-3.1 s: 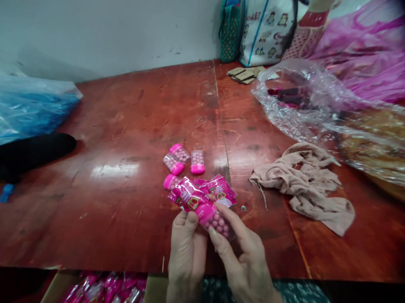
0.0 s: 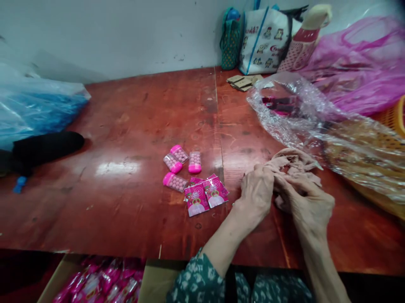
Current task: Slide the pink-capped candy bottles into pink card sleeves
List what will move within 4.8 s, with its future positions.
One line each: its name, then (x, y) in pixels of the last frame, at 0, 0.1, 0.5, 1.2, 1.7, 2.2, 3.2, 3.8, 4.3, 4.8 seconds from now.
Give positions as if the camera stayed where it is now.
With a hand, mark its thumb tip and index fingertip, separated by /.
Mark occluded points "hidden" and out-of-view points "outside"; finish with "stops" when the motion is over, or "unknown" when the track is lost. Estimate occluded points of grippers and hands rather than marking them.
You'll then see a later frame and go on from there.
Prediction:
pink-capped candy bottle: (195, 162) (195, 162) (195, 162) (195, 162) (195, 162) (195, 162) (206, 165) (206, 184) (206, 193) (204, 189)
pink printed sleeve: (196, 200) (196, 200) (195, 194) (192, 200) (189, 203) (187, 193) (165, 182) (175, 179) (184, 180) (186, 169)
crumpled beige cloth: (293, 174) (291, 177) (287, 186) stops
left hand: (276, 182)/(282, 179) (267, 181)/(274, 184) (202, 209)/(204, 204) (198, 206)/(200, 198) (193, 207)/(194, 204) (185, 200)/(180, 197) (160, 180)/(157, 182) (172, 177)/(169, 177) (180, 174)/(175, 168) (188, 171)/(199, 171)
right hand: (284, 180)/(284, 177) (289, 179)/(292, 176) (211, 195)/(209, 199) (206, 210)/(208, 204) (200, 211)/(201, 208) (197, 195)/(193, 203) (204, 168)/(207, 168) (203, 183)/(209, 180) (206, 194)/(205, 186) (206, 194)/(204, 177)

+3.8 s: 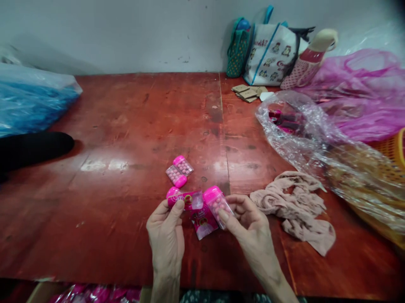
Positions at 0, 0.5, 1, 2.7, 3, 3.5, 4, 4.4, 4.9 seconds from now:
pink-capped candy bottle: (218, 206) (217, 215) (217, 212) hidden hidden hidden hidden hidden hidden
pink printed sleeve: (186, 200) (195, 201) (199, 190) hidden hidden hidden hidden hidden hidden
pink printed sleeve: hidden hidden hidden (202, 219) (202, 219) (205, 212) (208, 211) (214, 205) (220, 209)
left hand: (184, 200)/(180, 199) (192, 196)/(185, 187) (203, 196)/(211, 192) unknown
right hand: (220, 210)/(224, 204) (221, 220)/(218, 210) (222, 221)/(222, 204) (283, 204)/(279, 199) (291, 203)/(282, 200) (225, 211)/(224, 212) (233, 206)/(231, 202) (240, 204)/(234, 205) (227, 215)/(226, 208)

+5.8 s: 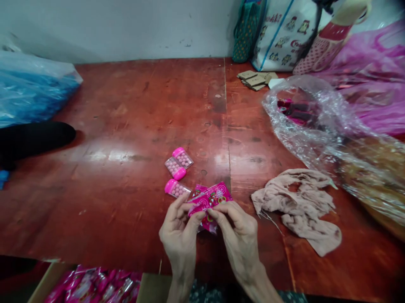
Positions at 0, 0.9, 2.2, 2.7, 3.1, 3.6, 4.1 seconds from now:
pink-capped candy bottle: (177, 189) (177, 189) (202, 210) (208, 208) (211, 211) (209, 208) (210, 200)
pink printed sleeve: (202, 209) (178, 229) (176, 198) (187, 186) (191, 189) (196, 188) (195, 186)
left hand: (199, 210)/(191, 200) (163, 215)/(163, 219) (175, 192)/(173, 187) (186, 188)/(202, 188) (199, 194)/(207, 193) (202, 197)/(208, 198) (202, 198)/(206, 203)
right hand: (213, 211)/(209, 217) (201, 202)/(200, 214) (201, 218)/(203, 216) (205, 217)/(202, 210) (208, 223)/(209, 208) (206, 218)/(203, 211) (206, 209)/(203, 206)

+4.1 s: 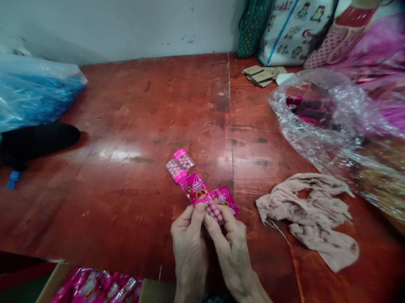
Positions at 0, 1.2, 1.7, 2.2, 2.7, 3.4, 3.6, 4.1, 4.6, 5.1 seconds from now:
pink printed sleeve: hidden (202, 218) (202, 218) (202, 214) (212, 213) (202, 214) (203, 215) (203, 218) (207, 216) (179, 224)
crumpled beige cloth: (309, 214) (307, 206) (312, 208) (307, 213) stops
right hand: (206, 217)/(204, 213) (297, 210)/(293, 203) unknown

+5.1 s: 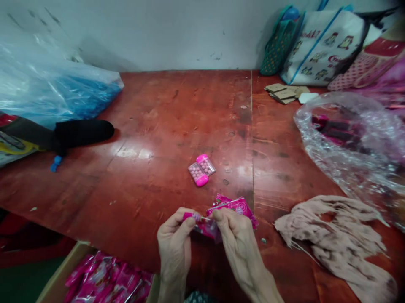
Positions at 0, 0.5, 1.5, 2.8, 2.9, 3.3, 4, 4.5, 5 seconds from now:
pink-capped candy bottle: (198, 174) (196, 187) (212, 215) (225, 213) (221, 214) (228, 224) (218, 212) (222, 208) (213, 212)
pink printed sleeve: (202, 224) (166, 209) (182, 203) (205, 193) (203, 194) (212, 196) (205, 192) (218, 199) (210, 205)
left hand: (195, 218)/(193, 219) (156, 205)/(154, 204) (176, 200)/(173, 196) (206, 200)/(214, 196) (207, 200)/(215, 194) (216, 209)/(225, 200) (219, 203)/(227, 201) (221, 210)/(233, 216) (216, 213)/(224, 209)
right hand: (214, 209)/(210, 224) (197, 198)/(187, 186) (201, 222)/(205, 205) (220, 221)/(226, 197) (220, 219)/(226, 197) (218, 226)/(212, 214) (221, 221)/(215, 220) (219, 217)/(219, 249) (213, 226)/(213, 269)

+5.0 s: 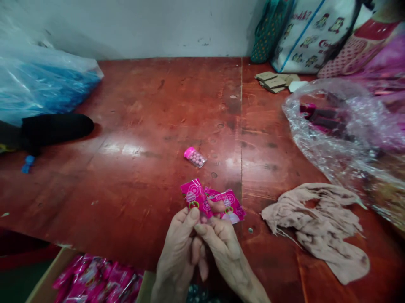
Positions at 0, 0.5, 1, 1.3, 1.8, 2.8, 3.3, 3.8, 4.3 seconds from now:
pink-capped candy bottle: (199, 207) (173, 228) hidden hidden hidden hidden hidden hidden hidden
pink printed sleeve: (196, 199) (168, 225) hidden hidden hidden hidden hidden hidden hidden
pink printed sleeve: hidden (210, 216) (210, 216) (213, 211) (215, 212) (213, 212) (207, 213) (192, 214) (165, 202)
crumpled beige cloth: (316, 224) (316, 224) (317, 214) (316, 223) stops
left hand: (200, 208)/(211, 203) (170, 242)/(179, 240) (186, 253)/(180, 237) (209, 217)/(216, 206) (210, 219)/(212, 207) (211, 206)/(205, 210) (201, 209)/(196, 205) (188, 206)/(186, 208) (156, 193)/(154, 195)
right hand: (196, 221)/(196, 264) (174, 247)/(170, 276) (301, 208)/(295, 212) (237, 211)/(237, 206) (239, 209)/(234, 208) (221, 216)/(221, 209) (218, 210)/(212, 220) (201, 215)/(196, 217) (198, 162)/(197, 162)

